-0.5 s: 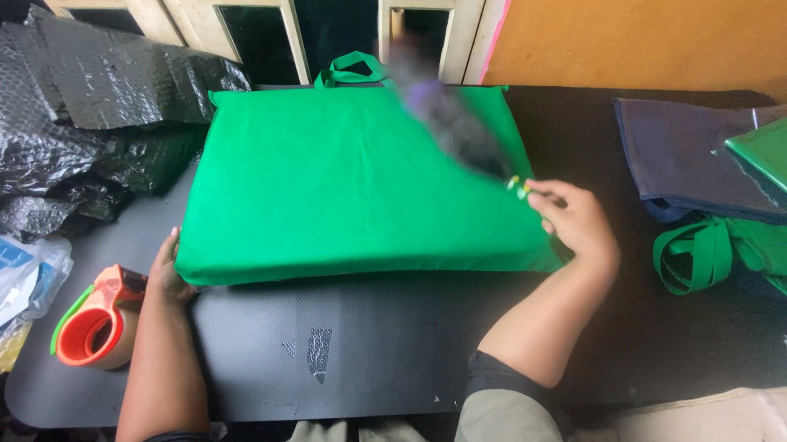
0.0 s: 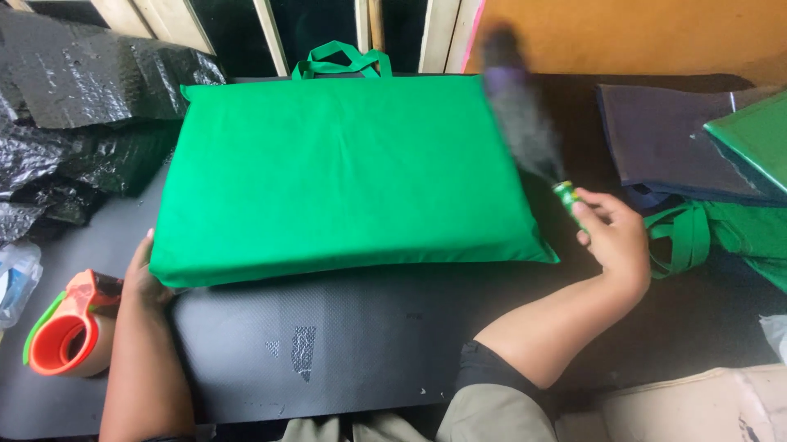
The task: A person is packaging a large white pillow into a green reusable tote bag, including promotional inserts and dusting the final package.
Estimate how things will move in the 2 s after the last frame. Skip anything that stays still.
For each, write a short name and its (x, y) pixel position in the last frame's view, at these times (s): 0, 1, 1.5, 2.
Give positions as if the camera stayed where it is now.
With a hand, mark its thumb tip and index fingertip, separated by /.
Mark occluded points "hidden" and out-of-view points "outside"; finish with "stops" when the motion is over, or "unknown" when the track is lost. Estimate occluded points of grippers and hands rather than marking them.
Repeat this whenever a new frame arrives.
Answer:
filled green tote bag: (344, 176) (344, 176) (342, 171) (618, 171)
feather duster with green handle: (531, 129) (630, 142) (744, 163) hidden
left hand: (155, 230)/(179, 229) (143, 234)/(171, 225) (163, 239)/(182, 229) (477, 230)/(468, 201)
right hand: (575, 209)/(571, 196) (655, 213)/(687, 212) (512, 219)/(517, 224) (713, 220)/(732, 179)

